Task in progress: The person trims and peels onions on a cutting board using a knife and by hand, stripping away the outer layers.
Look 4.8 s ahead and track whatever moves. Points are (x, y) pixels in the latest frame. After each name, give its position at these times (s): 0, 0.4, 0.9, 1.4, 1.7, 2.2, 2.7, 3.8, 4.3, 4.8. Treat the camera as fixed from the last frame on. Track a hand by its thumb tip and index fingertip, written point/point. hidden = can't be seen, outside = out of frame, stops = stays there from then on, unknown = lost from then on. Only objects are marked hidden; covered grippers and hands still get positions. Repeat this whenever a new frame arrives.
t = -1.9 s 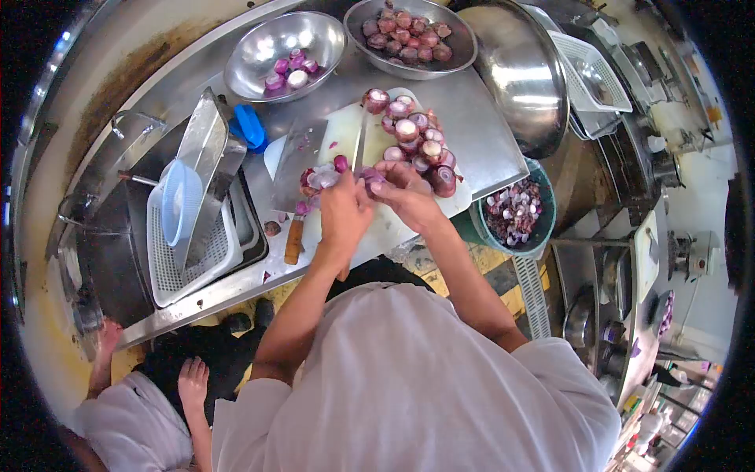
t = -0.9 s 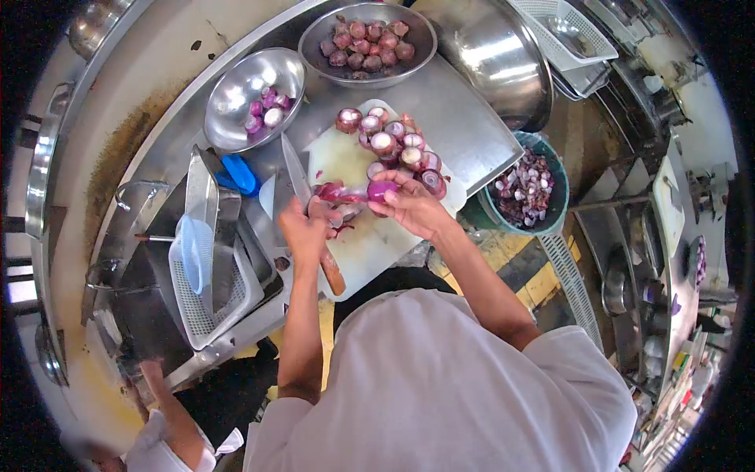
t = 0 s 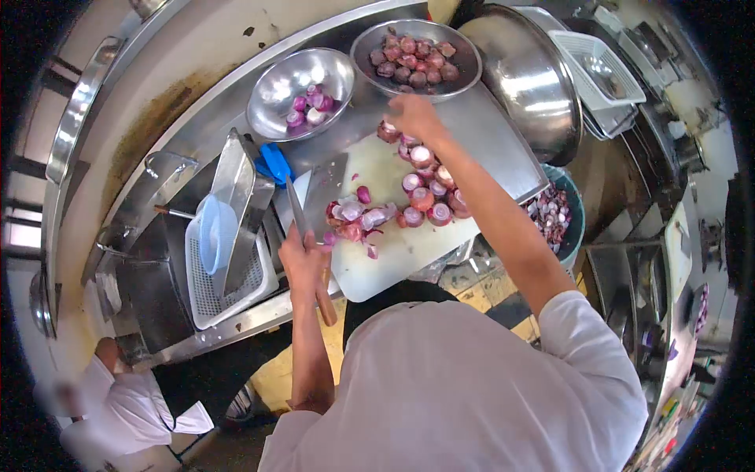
wooden-handled kitchen knife: (303, 236) (302, 247) (351, 208) (333, 194) (384, 215) (393, 212) (389, 204) (386, 203) (384, 204) (370, 201)
red onion: (388, 131) (374, 114) (376, 179) (412, 182) (411, 181) (406, 189) (402, 196) (399, 204) stops
left hand: (311, 237)/(308, 220) (309, 245)/(312, 243) (362, 200)/(354, 189) (344, 187)/(339, 184) (382, 218)/(381, 206) (394, 224)/(389, 216) (395, 219)/(384, 204) (385, 219)/(383, 199) (381, 219)/(378, 198) (372, 210)/(371, 203)
right hand: (387, 116)/(389, 96) (371, 120)/(373, 110) (378, 152)/(372, 170) (424, 155)/(397, 168) (429, 151)/(409, 157) (425, 159)/(409, 164) (413, 173)/(403, 177) (420, 175)/(405, 180) (423, 174)/(404, 183) (410, 174)/(403, 183)

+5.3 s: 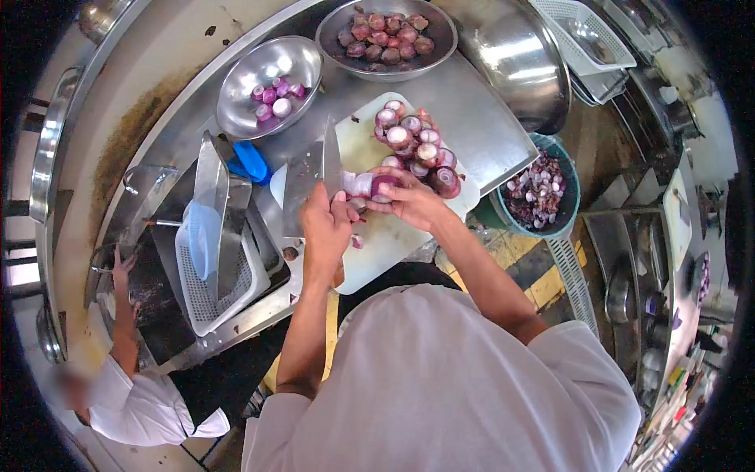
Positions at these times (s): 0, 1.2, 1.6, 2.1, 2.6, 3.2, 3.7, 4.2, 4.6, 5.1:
wooden-handled kitchen knife: (333, 189) (333, 190) (347, 201) (324, 200) (291, 219) (310, 220) (357, 200) (357, 189) (353, 190) (343, 193)
red onion: (383, 188) (376, 187) (371, 189) (370, 191) (285, 82) stops
red onion: (386, 118) (386, 118) (386, 118) (386, 118) (379, 124) (369, 133) (367, 153) (369, 168) (363, 174) (364, 186)
left hand: (339, 192)/(338, 185) (340, 198)/(337, 190) (349, 210)/(343, 180) (330, 208)/(324, 188) (301, 223)/(287, 196) (316, 229)/(317, 218) (361, 214)/(355, 208) (360, 203)/(354, 189) (360, 202)/(350, 187) (344, 200)/(343, 180)
right hand: (383, 187)/(371, 172) (370, 195)/(363, 173) (368, 192)/(365, 176) (382, 177)/(364, 178) (352, 104)/(362, 89) (375, 110)/(365, 120) (383, 125)/(365, 141) (386, 137)/(369, 152) (378, 143)/(369, 153) (382, 156)/(368, 167)

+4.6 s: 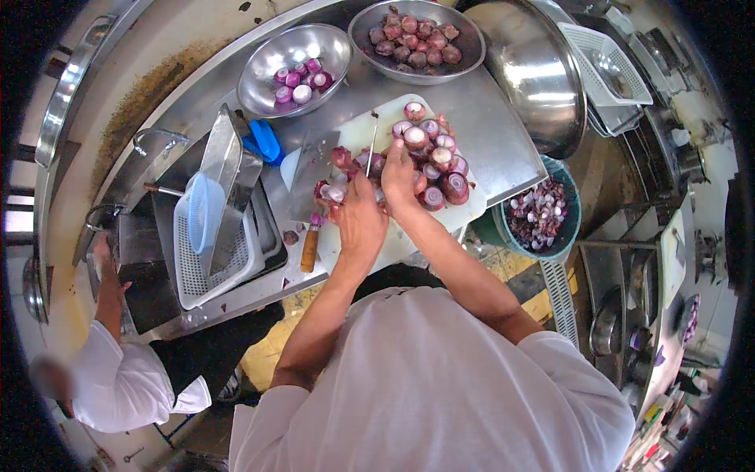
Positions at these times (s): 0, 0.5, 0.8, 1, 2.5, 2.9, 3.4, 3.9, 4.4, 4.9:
wooden-handled kitchen knife: (367, 181) (357, 183) (341, 189) (331, 189) (360, 186) (381, 193) (376, 190) (367, 186) (372, 187) (356, 184)
red onion: (377, 168) (377, 180) (375, 189) (376, 190) (392, 191) (395, 186) (397, 187) (399, 192) stops
left hand: (372, 194)/(365, 177) (357, 189)/(358, 169) (349, 191)/(352, 184) (337, 189)/(340, 188) (361, 200)/(365, 186) (371, 210)/(377, 180) (370, 203)/(374, 183) (368, 200)/(369, 182) (373, 207)/(370, 200) (358, 192)/(358, 182)
right hand: (398, 139)/(386, 149) (399, 152)/(383, 162) (375, 177)/(366, 175) (386, 188)/(374, 174) (395, 196)/(389, 174) (388, 200)/(391, 174) (391, 201)/(393, 174) (396, 207)/(396, 177) (395, 211)/(397, 179) (408, 205)/(396, 180)

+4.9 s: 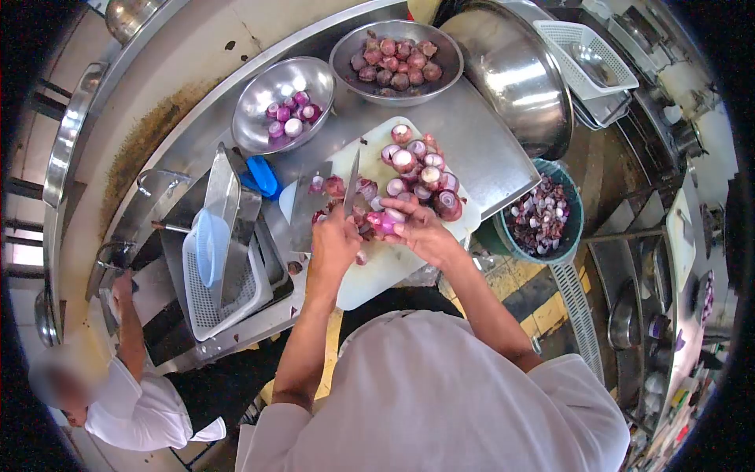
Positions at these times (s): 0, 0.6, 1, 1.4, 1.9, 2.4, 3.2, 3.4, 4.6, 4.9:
wooden-handled kitchen knife: (348, 212) (361, 217) (359, 216) (342, 219) (305, 238) (306, 244) (384, 219) (385, 213) (366, 203) (364, 198)
red onion: (388, 222) (387, 223) (390, 223) (399, 215) (308, 112) stops
red onion: (403, 160) (403, 160) (403, 160) (403, 160) (401, 157) (398, 153) (401, 179) (399, 183) (394, 192) (385, 197)
left hand: (350, 220)/(350, 210) (359, 222)/(362, 214) (359, 219)/(361, 212) (346, 224)/(347, 211) (314, 243)/(312, 224) (310, 250)/(311, 236) (383, 235)/(378, 230) (387, 233)/(380, 224) (373, 218)/(364, 198) (371, 207)/(361, 192)
right hand: (396, 228)/(384, 204) (392, 233)/(384, 206) (392, 230)/(382, 207) (414, 199)/(394, 202) (338, 106)/(328, 112) (396, 160)/(400, 145) (421, 154)/(404, 157) (416, 158)/(404, 160) (415, 170)/(403, 173) (406, 174)/(391, 179)

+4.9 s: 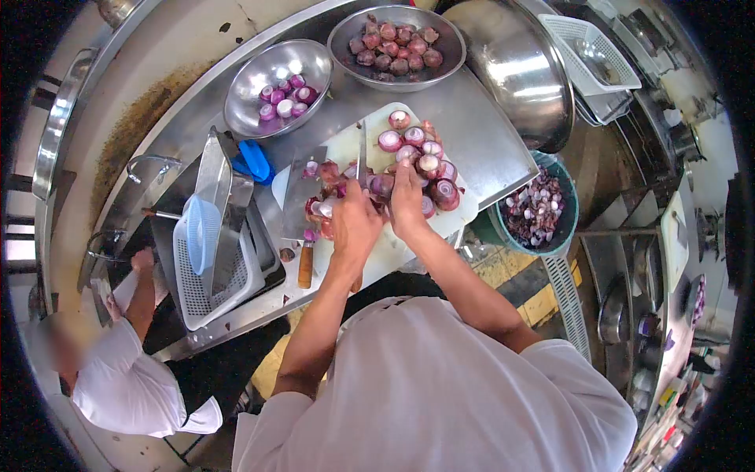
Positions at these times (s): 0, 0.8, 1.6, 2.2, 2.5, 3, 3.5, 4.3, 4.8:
wooden-handled kitchen knife: (361, 185) (363, 196) (358, 198) (330, 197) (366, 206) (365, 200) (343, 198) (294, 220) (294, 229)
red onion: (382, 185) (386, 191) (380, 202) (383, 198) (384, 199) (383, 197) (379, 203) (305, 102) (269, 77)
left hand: (368, 195)/(357, 180) (367, 206)/(367, 173) (360, 205)/(364, 187) (333, 200)/(333, 189) (366, 217)/(371, 195) (365, 213)/(364, 193) (346, 208)/(345, 202) (311, 219)/(310, 205) (304, 231)/(304, 221)
right hand: (405, 162)/(388, 167) (379, 197)/(382, 178) (379, 210)/(376, 185) (383, 205)/(378, 184) (377, 208)/(376, 186) (375, 204)/(379, 183) (376, 210)/(376, 186) (339, 101)/(336, 98) (384, 147)/(380, 129)

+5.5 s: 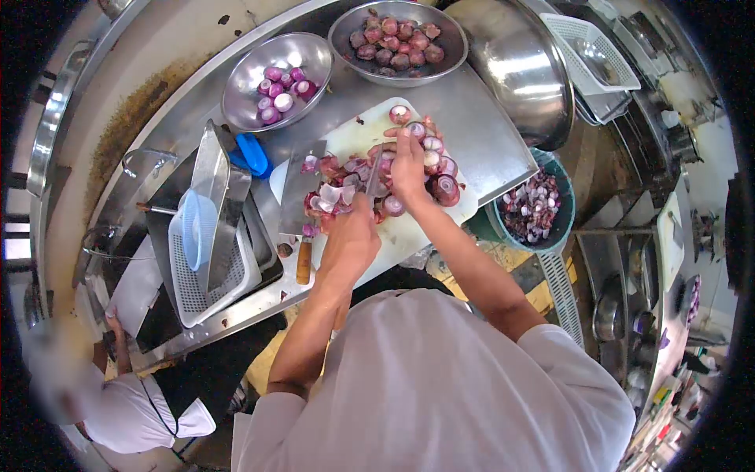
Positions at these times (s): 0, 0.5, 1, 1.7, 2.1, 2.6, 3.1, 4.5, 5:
wooden-handled kitchen knife: (368, 201) (372, 189) (370, 186) (354, 185) (357, 184) (321, 186) (319, 196) (348, 189) (359, 200)
red onion: (387, 160) (385, 174) (384, 178) (384, 183) (376, 188) (381, 193) (388, 192) (382, 205) (380, 197)
left hand: (371, 218)/(367, 211) (378, 198)/(369, 190) (377, 196)/(362, 169) (356, 200)/(349, 184) (366, 195)/(358, 186) (333, 191)/(332, 192) (315, 183)/(316, 175) (349, 207)/(351, 186) (359, 219)/(359, 190)
right hand: (403, 130)/(383, 136) (399, 147)/(388, 156) (403, 148)/(391, 155) (406, 155)/(389, 167) (399, 156)/(383, 167) (383, 188)/(375, 176) (398, 193)/(378, 173) (384, 221)/(373, 192) (386, 203)/(374, 186)

